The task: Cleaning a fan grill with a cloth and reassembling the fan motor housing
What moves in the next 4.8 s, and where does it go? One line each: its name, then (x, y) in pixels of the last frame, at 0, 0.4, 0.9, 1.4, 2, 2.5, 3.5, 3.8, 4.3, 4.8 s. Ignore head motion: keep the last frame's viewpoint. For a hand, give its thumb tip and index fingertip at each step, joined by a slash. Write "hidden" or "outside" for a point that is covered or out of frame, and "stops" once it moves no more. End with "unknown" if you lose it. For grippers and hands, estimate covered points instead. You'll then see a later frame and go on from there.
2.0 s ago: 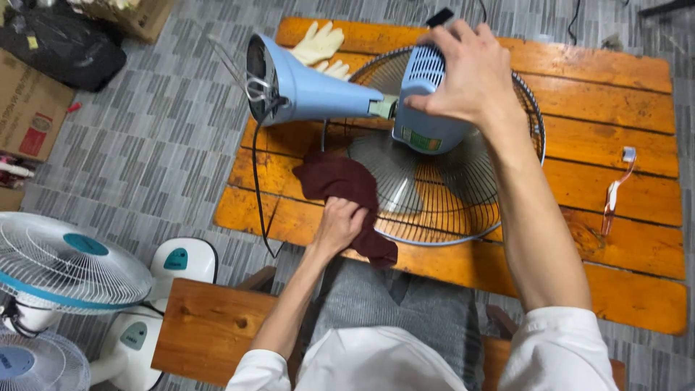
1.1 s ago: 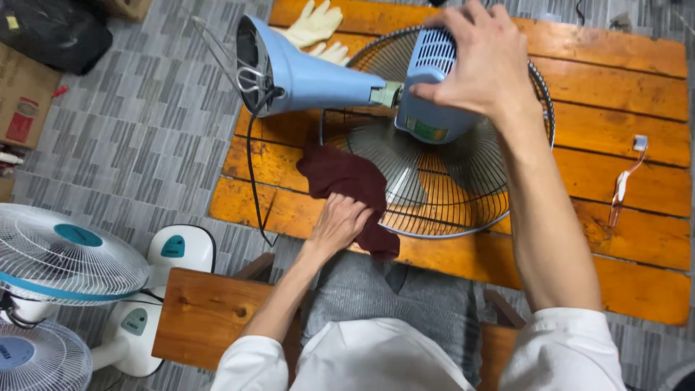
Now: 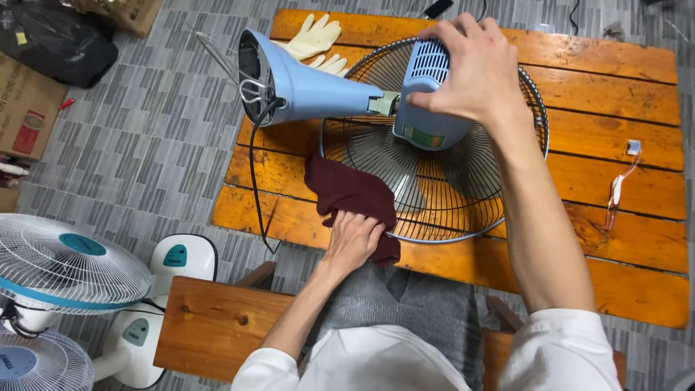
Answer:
maroon cloth: (357, 202) (353, 203) (356, 207) (361, 204) (365, 208) (369, 214) (348, 192) (330, 203) (337, 193) (333, 195)
left hand: (380, 228)/(377, 230) (381, 229)/(377, 234) (389, 226)/(385, 227) (395, 224)/(387, 233) (396, 235)/(393, 239) (410, 236)/(401, 241) (367, 167)/(362, 154) (332, 175)/(328, 181) (339, 164)/(330, 174) (332, 173)/(321, 187)

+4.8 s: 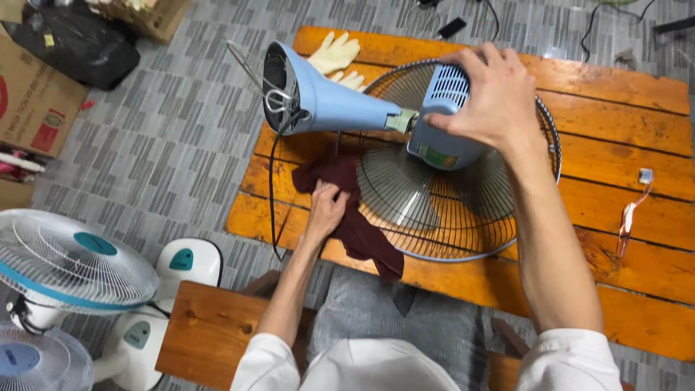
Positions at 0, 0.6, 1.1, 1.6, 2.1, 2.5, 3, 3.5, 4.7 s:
maroon cloth: (347, 212) (351, 213) (350, 214) (352, 211) (352, 209) (352, 206) (368, 195) (368, 198) (347, 207)
left hand: (347, 190)/(336, 203) (354, 191)/(344, 202) (351, 197)/(345, 207) (353, 193)/(343, 205) (361, 193)/(352, 204) (360, 197)/(354, 206) (393, 176)/(391, 174) (400, 171)/(399, 167) (357, 191)/(357, 204)

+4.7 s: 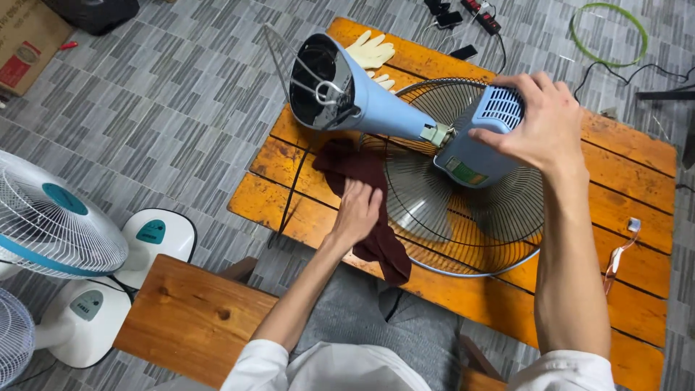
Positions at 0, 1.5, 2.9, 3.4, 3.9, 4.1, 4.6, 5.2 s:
light blue fan with wire grill: (471, 154) (472, 154) (476, 161) (476, 165) (474, 164) (478, 162) (485, 158) (487, 153)
maroon cloth: (363, 206) (381, 220) (382, 220) (390, 222) (426, 236) (464, 258) (487, 264) (551, 268)
left hand: (377, 192)/(372, 205) (383, 198)/(375, 198) (393, 227)/(384, 228) (403, 243)/(401, 242) (458, 282)/(457, 276) (503, 296)/(502, 293) (538, 298)/(534, 294) (534, 274)/(526, 270)
right hand: (472, 134)/(498, 86) (480, 143)/(500, 92) (474, 141)/(497, 91) (478, 137)/(500, 88) (473, 132)/(498, 82) (474, 136)/(501, 82) (498, 143)/(543, 84) (506, 271)/(528, 269)

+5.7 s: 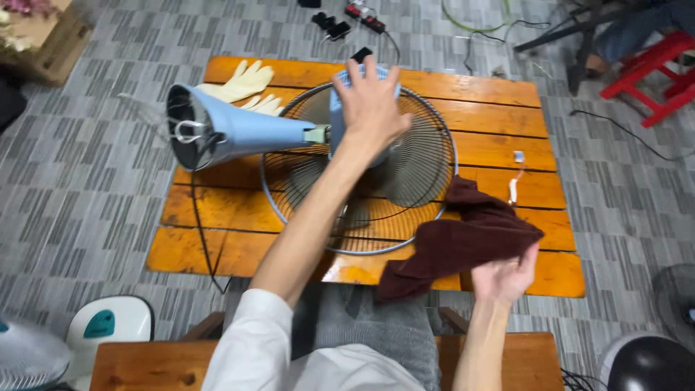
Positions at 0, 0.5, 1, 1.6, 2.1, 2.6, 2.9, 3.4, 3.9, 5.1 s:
light blue fan with wire grill: (358, 141) (368, 141) (369, 137) (368, 133) (369, 137) (371, 137) (372, 137) (374, 137) (373, 134) (377, 133)
maroon cloth: (467, 239) (488, 245) (473, 242) (452, 226) (441, 221) (439, 238) (434, 238) (413, 223) (426, 227) (412, 190)
left hand: (416, 118)/(394, 67) (400, 126)/(404, 80) (419, 93)/(386, 47) (396, 117)/(404, 77) (413, 116)/(404, 57) (395, 119)/(419, 85) (411, 122)/(418, 87) (401, 119)/(416, 92) (398, 125)/(417, 97) (387, 116)/(408, 98)
right hand: (531, 240)/(514, 218) (522, 210)/(505, 197) (467, 214)/(458, 212) (424, 182)/(425, 189) (422, 211)/(424, 194) (399, 247)/(403, 240) (392, 244)/(397, 245) (381, 228)/(389, 203) (414, 210)/(418, 198) (376, 189)/(388, 187)

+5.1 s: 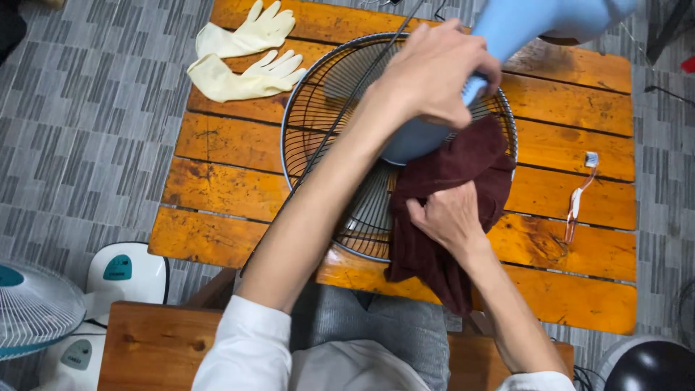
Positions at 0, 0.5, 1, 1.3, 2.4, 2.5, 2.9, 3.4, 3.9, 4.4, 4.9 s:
light blue fan with wire grill: (418, 128) (410, 131) (395, 120) (393, 118) (393, 116) (392, 116) (398, 127) stops
maroon cloth: (451, 201) (442, 206) (453, 191) (458, 188) (472, 191) (471, 187) (473, 207) (469, 199) stops
left hand: (436, 114)/(470, 90) (454, 113)/(491, 86) (476, 102)/(478, 75) (474, 100)/(479, 68) (473, 95)/(471, 61) (472, 94)/(472, 63) (470, 97)/(471, 57) (471, 92)/(471, 64) (464, 92)/(472, 59) (464, 93)/(471, 58) (468, 94)/(470, 65)
right hand: (406, 193)/(421, 193) (408, 200)/(425, 210) (415, 177)/(426, 175) (415, 172)/(436, 172) (422, 166)/(431, 161) (421, 167)/(432, 162) (421, 181)/(431, 175) (414, 174)/(426, 162) (416, 179)/(427, 173) (425, 180)/(430, 177) (419, 174)/(428, 172)

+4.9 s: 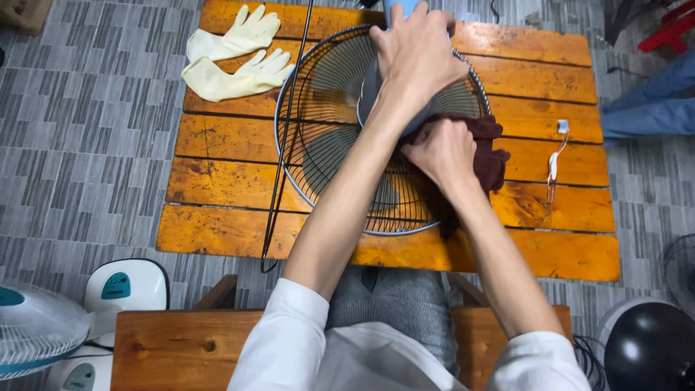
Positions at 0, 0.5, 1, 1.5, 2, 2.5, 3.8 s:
left hand: (452, 63)/(451, 37) (451, 60)/(451, 24) (463, 61)/(448, 26) (459, 58)/(445, 28) (452, 77)/(449, 20) (445, 78)/(453, 19) (458, 71)/(440, 17)
right hand: (414, 144)/(422, 143) (412, 145)/(419, 139) (406, 152)/(409, 151) (421, 140)/(434, 143) (406, 148)/(407, 143) (405, 150)/(421, 148) (415, 143)/(423, 140)

